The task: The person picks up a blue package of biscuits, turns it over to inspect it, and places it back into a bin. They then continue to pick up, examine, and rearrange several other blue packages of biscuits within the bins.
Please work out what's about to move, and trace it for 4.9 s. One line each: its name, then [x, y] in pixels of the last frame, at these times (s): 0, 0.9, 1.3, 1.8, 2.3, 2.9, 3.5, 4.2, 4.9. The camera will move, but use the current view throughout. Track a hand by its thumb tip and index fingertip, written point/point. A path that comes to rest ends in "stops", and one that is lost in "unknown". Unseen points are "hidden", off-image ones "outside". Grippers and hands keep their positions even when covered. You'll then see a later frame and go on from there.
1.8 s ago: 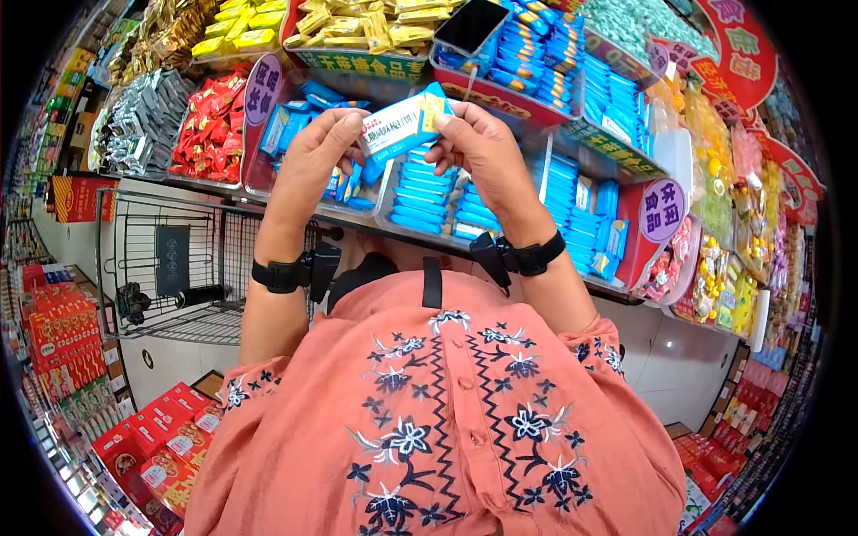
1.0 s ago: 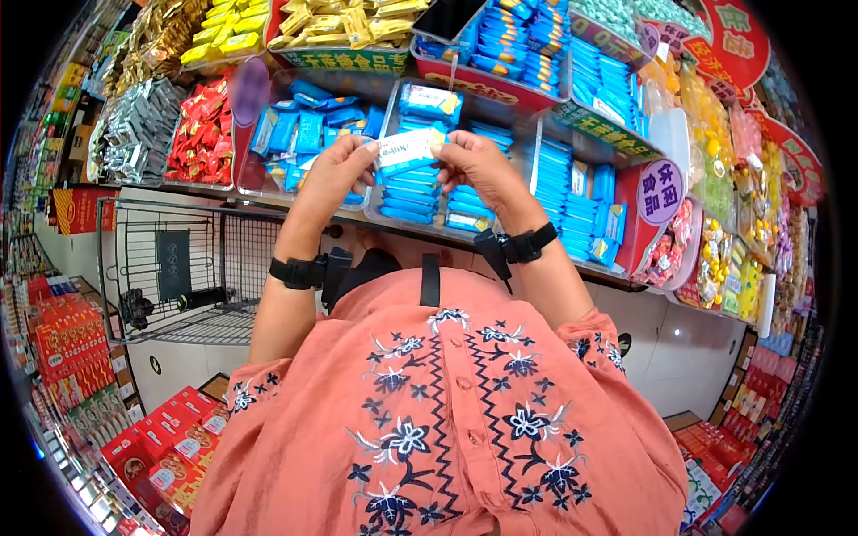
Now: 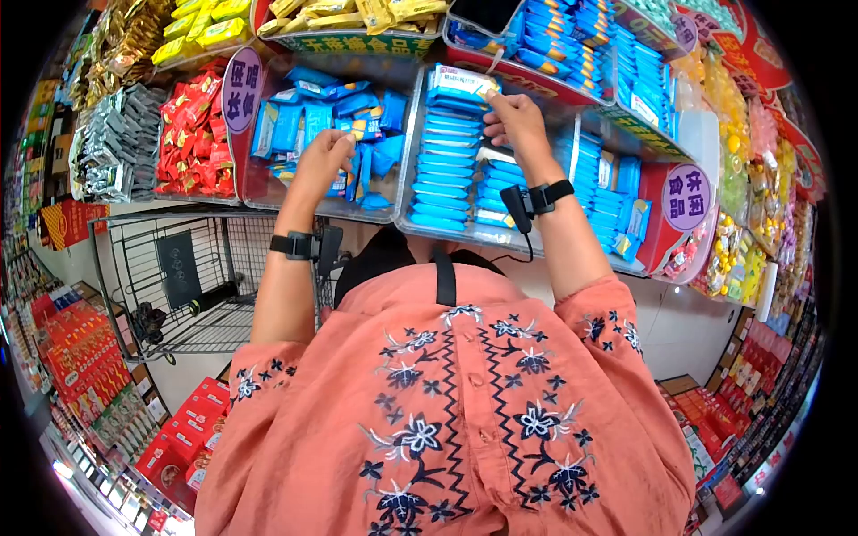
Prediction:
blue biscuit package: hidden hidden [354, 162] [369, 138] [413, 162] [430, 179] [425, 170] [470, 147] [453, 138]
left hand: [352, 137]/[349, 139] [373, 177]/[363, 142] [354, 180]/[341, 152] [376, 157]/[355, 136] [362, 148]/[364, 139] [395, 164]/[399, 157] [385, 159]/[392, 153] [366, 146]/[361, 142] [391, 148]/[395, 132]
right hand: [491, 92]/[495, 104] [462, 124]/[460, 137] [455, 131]/[453, 142] [396, 140]/[387, 132] [435, 149]/[415, 143] [454, 160]/[434, 163] [461, 154]/[441, 159] [494, 143]/[485, 142] [473, 141]/[474, 150]

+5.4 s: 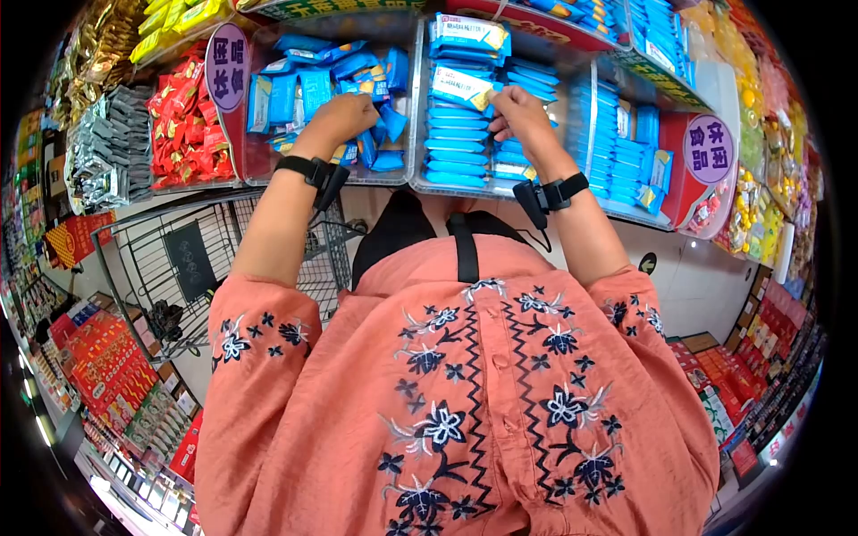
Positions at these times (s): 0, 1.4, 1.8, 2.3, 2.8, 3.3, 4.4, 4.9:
blue biscuit package: hidden [333, 131] [346, 129] [388, 92] [438, 102] [464, 111] [555, 90] [554, 91]
left hand: [375, 114]/[365, 115] [322, 138]/[307, 134] [342, 138]/[327, 130] [360, 104]/[366, 104] [387, 97]/[399, 92] [416, 105]/[423, 99] [541, 106]/[544, 92] [539, 99]/[544, 89]
right hand: [490, 93]/[491, 97] [482, 90]/[478, 91] [482, 87]/[477, 90] [457, 83]/[439, 78] [487, 90]/[475, 94] [512, 104]/[501, 105] [621, 151]/[610, 140] [617, 153]/[605, 144]

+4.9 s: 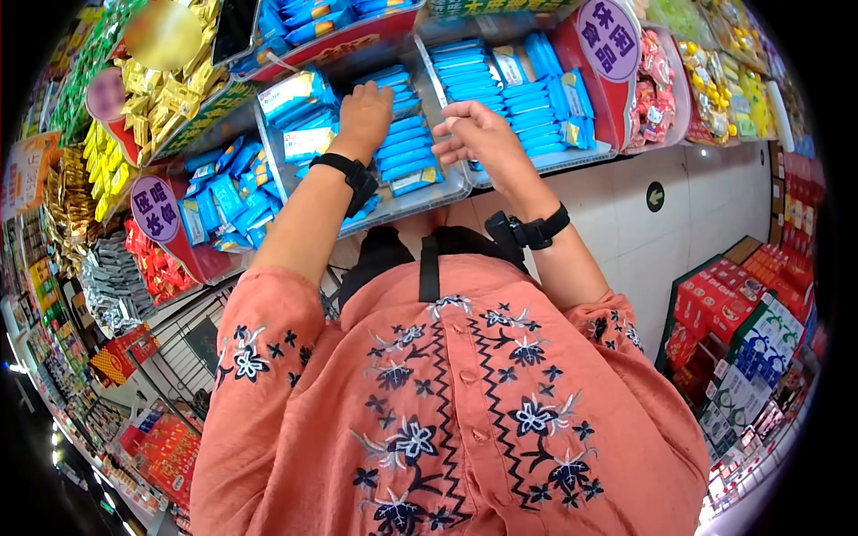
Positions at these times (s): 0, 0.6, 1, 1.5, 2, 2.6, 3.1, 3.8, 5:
blue biscuit package: hidden hidden [253, 237] [243, 232] [195, 235] [209, 242] [225, 232] [302, 188] [381, 100]
left hand: [385, 106]/[385, 94] [219, 202]/[217, 203] [242, 236]/[235, 233] [254, 227]/[247, 228] [183, 242]/[191, 239] [191, 253]/[200, 247] [214, 249]/[214, 237] [295, 210]/[283, 188] [379, 117]/[371, 97]
right hand: [450, 118]/[443, 115] [339, 128]/[335, 132] [289, 180]/[291, 183] [278, 186]/[280, 189] [217, 209]/[227, 202] [224, 222]/[235, 220] [248, 213]/[249, 202] [338, 157]/[328, 157] [455, 110]/[445, 106]

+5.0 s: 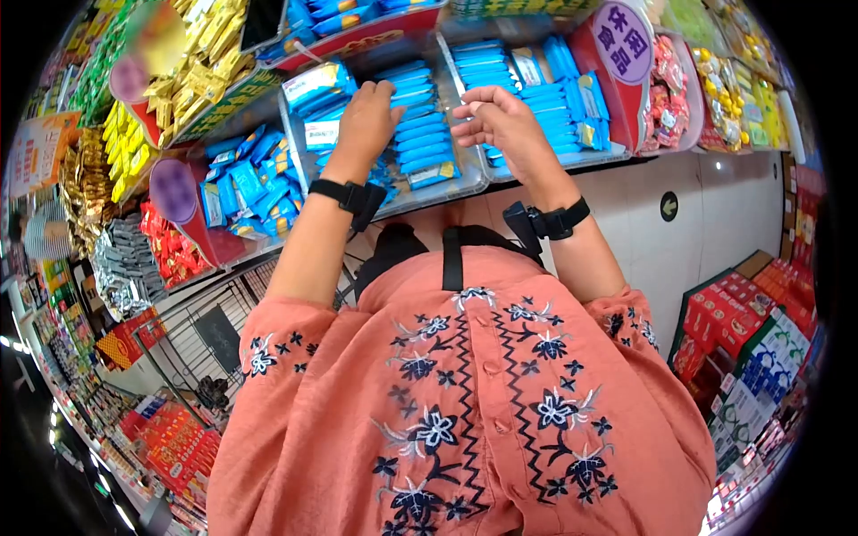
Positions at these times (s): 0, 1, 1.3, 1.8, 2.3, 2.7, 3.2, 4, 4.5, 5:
blue biscuit package: hidden [239, 180] [239, 180] [238, 184] [222, 198] [249, 185] [254, 178] [364, 116] [413, 85] [409, 88]
left hand: [401, 109]/[393, 89] [270, 204]/[264, 194] [275, 199]/[264, 185] [273, 212]/[263, 196] [230, 207]/[216, 205] [248, 210]/[227, 201] [236, 211]/[240, 187] [366, 130]/[356, 106] [406, 99]/[401, 84] [409, 109]/[397, 86]
right hand: [475, 102]/[465, 99] [296, 167]/[299, 169] [294, 168]/[297, 170] [295, 174]/[298, 177] [270, 180]/[277, 180] [269, 149]/[260, 155] [273, 132]/[257, 143] [380, 107]/[374, 98] [496, 100]/[489, 87] [478, 112]/[470, 103]

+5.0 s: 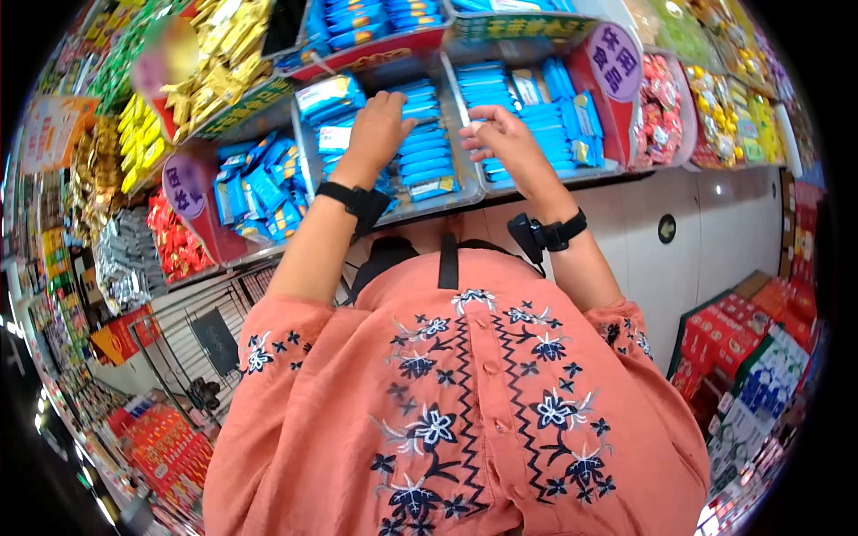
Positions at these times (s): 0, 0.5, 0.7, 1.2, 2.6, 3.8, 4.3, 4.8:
blue biscuit package: hidden hidden hidden hidden [232, 194] [325, 143] stops
left hand: [413, 121]/[404, 100] [244, 184]/[231, 180] [234, 193]/[223, 189] [233, 156]/[232, 154] [235, 199]/[241, 187] [241, 190]/[237, 187] [230, 196]/[222, 199] [216, 207]/[213, 209]
right hand: [476, 124]/[469, 116] [379, 141]/[377, 142] [358, 151]/[359, 150] [318, 171]/[322, 169] [252, 178]/[260, 173] [346, 138]/[364, 147] [354, 131]/[379, 139] [320, 124]/[341, 128]

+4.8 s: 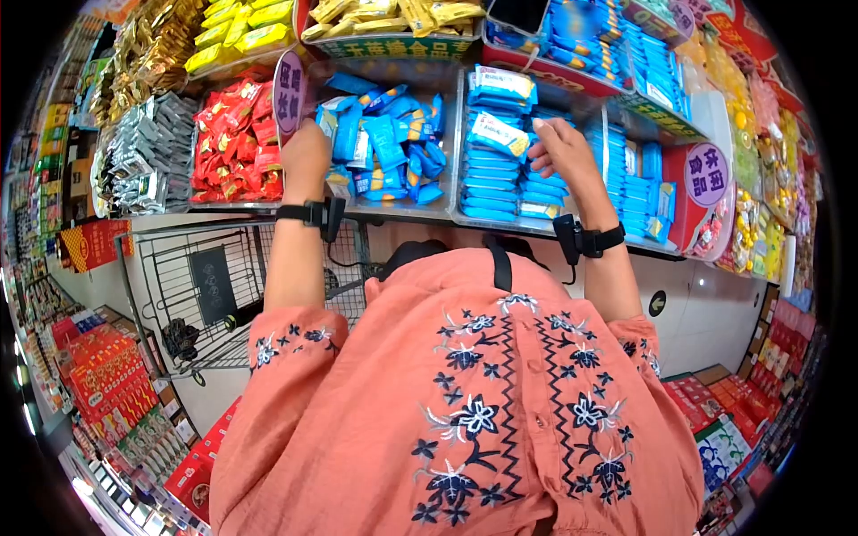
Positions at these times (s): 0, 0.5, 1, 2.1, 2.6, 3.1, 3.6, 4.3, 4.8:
blue biscuit package: [324, 127] [394, 125] [418, 136] [475, 114] [489, 119] [492, 134] stops
left hand: [319, 134]/[310, 135] [375, 137]/[379, 124] [398, 138]/[399, 122] [448, 98]/[449, 101] [437, 97]/[447, 109] [463, 114]/[462, 119] [457, 110]/[455, 119] [342, 122]/[326, 121] [346, 129]/[331, 121]
right hand: [537, 120]/[533, 130] [442, 108]/[435, 108] [450, 111]/[443, 118] [509, 112]/[500, 118] [522, 127]/[515, 129] [521, 141]/[519, 148] [528, 143]/[522, 149] [550, 136]/[549, 144] [535, 133]/[529, 136]

